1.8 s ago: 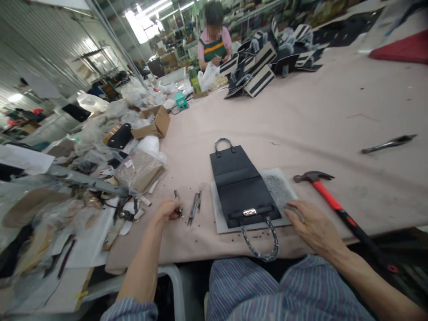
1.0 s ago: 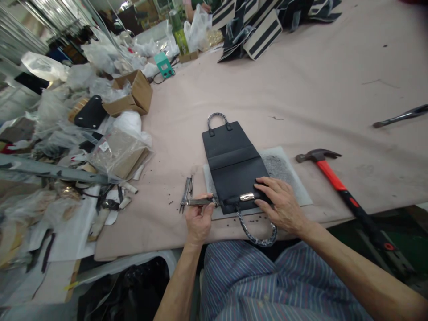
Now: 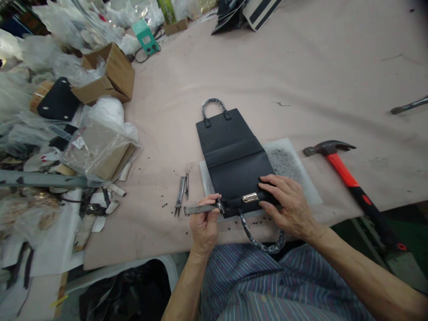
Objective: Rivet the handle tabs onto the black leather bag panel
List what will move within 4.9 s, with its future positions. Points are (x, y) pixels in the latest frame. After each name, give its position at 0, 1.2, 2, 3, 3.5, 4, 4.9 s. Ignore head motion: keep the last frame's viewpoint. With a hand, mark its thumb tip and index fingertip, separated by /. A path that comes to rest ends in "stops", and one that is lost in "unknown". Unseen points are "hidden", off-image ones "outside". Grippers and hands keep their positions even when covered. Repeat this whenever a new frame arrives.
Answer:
claw hammer with red and black handle: (351, 183) (351, 183) (351, 183) (351, 183) (350, 184) (401, 209) hidden
wide two-prong steel punch: (203, 209) (208, 202) (214, 208) (220, 203) (225, 201) stops
left hand: (216, 208)/(216, 204) (221, 203)/(221, 201) (225, 207)/(226, 205) (227, 205)/(230, 203) stops
right hand: (262, 200)/(258, 186) (264, 200)/(259, 187) (265, 200)/(259, 188) (270, 202)/(264, 190) (349, 195)/(346, 196) (395, 258)/(372, 246) unknown

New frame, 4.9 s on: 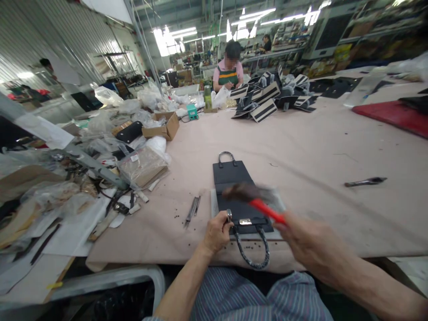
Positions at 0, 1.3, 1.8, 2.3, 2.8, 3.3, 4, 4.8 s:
wide two-prong steel punch: (229, 216) (220, 213) (208, 206) (249, 212) (253, 215) (253, 216) (258, 219) (256, 219)
left hand: (228, 222)/(232, 219) (228, 216)/(231, 215) (218, 210)/(219, 209) (259, 216)/(260, 212) (264, 218)/(265, 215) (263, 218)/(265, 216) stops

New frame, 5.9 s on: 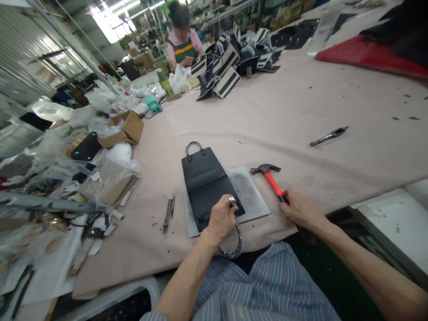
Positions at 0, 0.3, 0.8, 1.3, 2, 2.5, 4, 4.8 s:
claw hammer with red and black handle: (280, 193) (283, 195) (360, 166) (361, 193) (287, 186) stops
wide two-prong steel punch: (232, 202) (233, 202) (234, 199) (236, 200) (235, 202) (211, 186) (143, 227) (143, 227)
left hand: (233, 207)/(236, 205) (233, 208)/(236, 207) (233, 208)/(236, 208) (233, 209)/(235, 210) (235, 208)/(238, 205) (213, 191)/(220, 187) (209, 226)/(211, 222) (195, 228)/(202, 219)
right hand: (281, 204)/(282, 200) (278, 192)/(279, 200) (323, 197)/(331, 204) (318, 204)/(318, 217) (252, 204)/(245, 188) (238, 211)/(229, 199) (231, 209)/(230, 213) (240, 219)/(224, 209)

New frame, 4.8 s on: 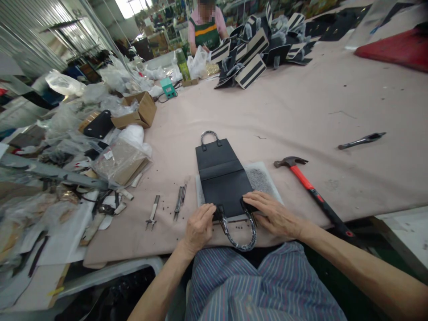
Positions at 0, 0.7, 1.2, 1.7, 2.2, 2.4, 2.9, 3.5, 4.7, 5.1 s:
claw hammer with red and black handle: (309, 187) (309, 187) (309, 187) (309, 187) (309, 187) (309, 187) (309, 187) (309, 187) (296, 207) (295, 205)
narrow steel punch with white band: (179, 203) (179, 203) (179, 198) (184, 197) (212, 204) (213, 206) (215, 206) (221, 205) (227, 201) (227, 200)
left hand: (209, 217)/(218, 209) (178, 196)/(178, 196) (178, 207)/(175, 207) (193, 201)/(190, 199) (221, 206)/(220, 203) (222, 207)/(222, 203) (224, 207)/(224, 203) (227, 206)/(228, 202) (228, 207)/(231, 203) (228, 207)/(232, 203)
right hand: (257, 214)/(242, 202) (254, 212)/(243, 199) (255, 211)/(242, 198) (256, 212)/(242, 198) (255, 211)/(243, 198) (255, 211)/(243, 199) (256, 211)/(244, 199) (256, 211)/(243, 199) (285, 213)/(295, 220) unknown

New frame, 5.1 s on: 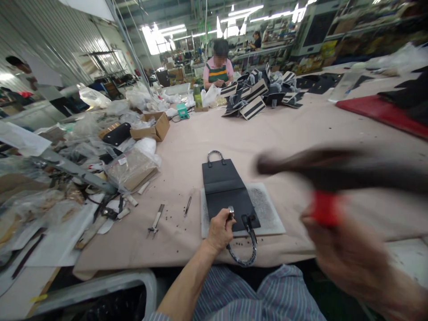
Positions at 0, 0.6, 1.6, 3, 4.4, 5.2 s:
claw hammer with red and black handle: (293, 218) (292, 218) (300, 211) (300, 211) (301, 215) (300, 220)
narrow steel punch with white band: (231, 213) (231, 212) (241, 227) (226, 218) (235, 211) (237, 212)

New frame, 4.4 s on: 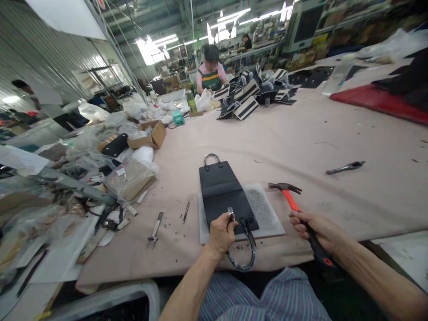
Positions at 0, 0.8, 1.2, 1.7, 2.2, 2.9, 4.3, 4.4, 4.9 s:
claw hammer with red and black handle: (298, 213) (290, 220) (294, 220) (293, 209) stops
narrow steel punch with white band: (231, 214) (234, 215) (234, 213) (232, 214) (221, 210) (168, 218) stops
thin steel hole punch: (186, 211) (186, 211) (186, 211) (186, 211) (186, 211) (188, 208) (222, 217) (222, 217) (227, 222)
left hand: (233, 221)/(236, 219) (234, 222)/(236, 221) (234, 222)/(236, 221) (235, 221)/(237, 217) (224, 210)/(226, 209) (189, 212)/(185, 212) (225, 216)/(227, 217) (225, 216)/(227, 217) (229, 221)/(234, 220)
right hand: (290, 212)/(293, 217) (285, 225)/(300, 233) (282, 225)/(297, 235) (268, 213)/(262, 203) (247, 222)/(240, 212) stops

